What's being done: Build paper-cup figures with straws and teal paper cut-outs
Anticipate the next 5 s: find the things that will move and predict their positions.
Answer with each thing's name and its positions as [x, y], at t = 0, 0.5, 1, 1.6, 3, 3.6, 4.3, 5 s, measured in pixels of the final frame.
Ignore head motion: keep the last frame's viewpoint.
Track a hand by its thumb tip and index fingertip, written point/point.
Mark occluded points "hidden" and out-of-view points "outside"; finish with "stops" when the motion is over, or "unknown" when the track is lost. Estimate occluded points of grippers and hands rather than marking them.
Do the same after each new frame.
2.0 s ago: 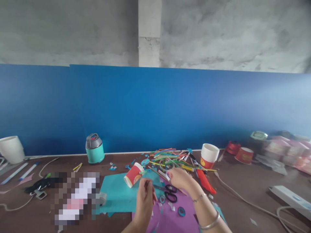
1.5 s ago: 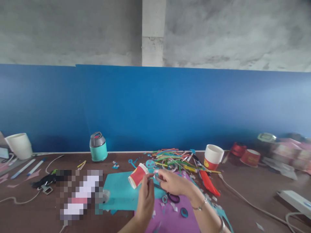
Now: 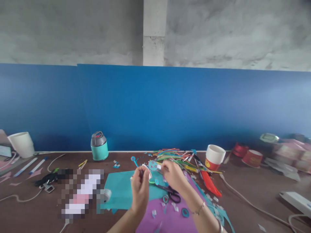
small purple paper ear cut-out: [144, 170] [153, 168] [148, 164] [149, 169] [148, 167] [150, 168] stops
left hand: [149, 169]/[149, 173] [148, 167]/[153, 170] [144, 164]/[147, 164] [145, 166]/[148, 166] [148, 166]/[151, 165] [150, 167]/[151, 170] stops
right hand: [163, 170]/[162, 175] [158, 166]/[158, 171] [158, 168]/[160, 172] [149, 176]/[151, 181] [148, 172]/[151, 178] [153, 170]/[154, 173] [154, 171]/[154, 178] [155, 171]/[157, 179]

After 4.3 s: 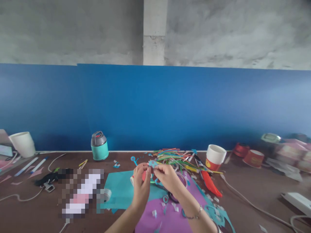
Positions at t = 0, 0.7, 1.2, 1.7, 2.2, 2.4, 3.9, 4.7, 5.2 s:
red paper cup figure with teal cat face and straw arms: [140, 176] [140, 176] [140, 176] [140, 176] [140, 176] [143, 174] [155, 184] [155, 184] [158, 186]
small purple paper ear cut-out: [151, 169] [151, 169] [152, 169] [148, 167] [157, 167] [163, 163] [164, 156] stops
left hand: [151, 167]/[151, 170] [150, 167]/[153, 170] [150, 167]/[152, 170] [148, 165]/[150, 170] [151, 170]/[153, 168] [143, 176]/[138, 169] [158, 190]/[149, 185] [159, 191]/[150, 187] [163, 193]/[154, 180]
right hand: [154, 171]/[154, 178] [155, 171]/[157, 179] [155, 171]/[156, 179] [162, 179]/[159, 180] [160, 170]/[160, 173] [164, 164]/[165, 168] [166, 157]/[165, 160] [164, 157]/[164, 163] [162, 158]/[165, 165]

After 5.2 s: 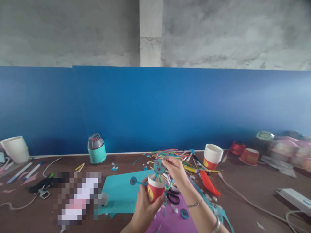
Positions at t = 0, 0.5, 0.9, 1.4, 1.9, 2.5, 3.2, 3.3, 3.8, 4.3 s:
red paper cup figure with teal cat face and straw arms: [156, 188] [156, 190] [152, 182] [148, 172] [156, 178] [153, 182] [152, 183] [152, 184] [154, 182] [148, 177]
small purple paper ear cut-out: [162, 159] [160, 160] [160, 154] [150, 143] [152, 151] [150, 155] [146, 158] [146, 158] [155, 153] [144, 149]
left hand: [162, 195]/[153, 182] [163, 197]/[159, 183] [157, 187]/[153, 181] [152, 177]/[150, 172] [145, 172]/[148, 167] [140, 172]/[145, 169] [143, 171]/[143, 174] [143, 171]/[143, 174] [147, 174]/[144, 165] [147, 173]/[146, 169]
right hand: [160, 159]/[164, 166] [159, 161]/[162, 168] [158, 161]/[158, 160] [151, 174]/[150, 168] [152, 182]/[154, 176] [150, 187]/[151, 181] [149, 192]/[150, 183] [148, 193]/[150, 184] [149, 185]/[152, 177] [149, 188]/[151, 175]

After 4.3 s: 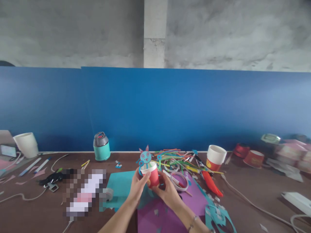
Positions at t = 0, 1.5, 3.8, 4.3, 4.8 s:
red paper cup figure with teal cat face and straw arms: [151, 175] [149, 172] hidden [116, 152] [118, 152]
small purple paper ear cut-out: [147, 148] [145, 147] hidden [118, 135] [124, 138]
right hand: [151, 186]/[154, 174] [153, 183]/[154, 191] [154, 194]/[150, 195] stops

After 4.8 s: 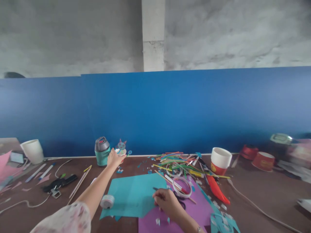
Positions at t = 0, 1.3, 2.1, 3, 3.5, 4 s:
small purple paper ear cut-out: [125, 142] [116, 138] stops
left hand: [124, 154]/[115, 148] [121, 151]/[116, 152] [118, 151]/[116, 153] [130, 153]/[135, 152] [162, 199]/[163, 189] [156, 195]/[163, 196]
right hand: [156, 199]/[152, 199] [156, 200]/[152, 201] [157, 200]/[151, 201] [155, 198]/[151, 200] [172, 171]/[170, 172] [172, 176]/[173, 179]

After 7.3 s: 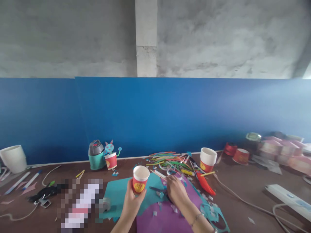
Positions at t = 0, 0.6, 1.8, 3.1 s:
black-handled scissors: [164, 192] [164, 192] [163, 187] [157, 196]
left hand: [145, 188]/[138, 181] [147, 186]/[141, 180] [141, 183]/[138, 176] [143, 183]/[140, 177]
right hand: [162, 182]/[162, 178] [175, 183]/[171, 183] [169, 193]/[161, 172] [157, 203]/[152, 182]

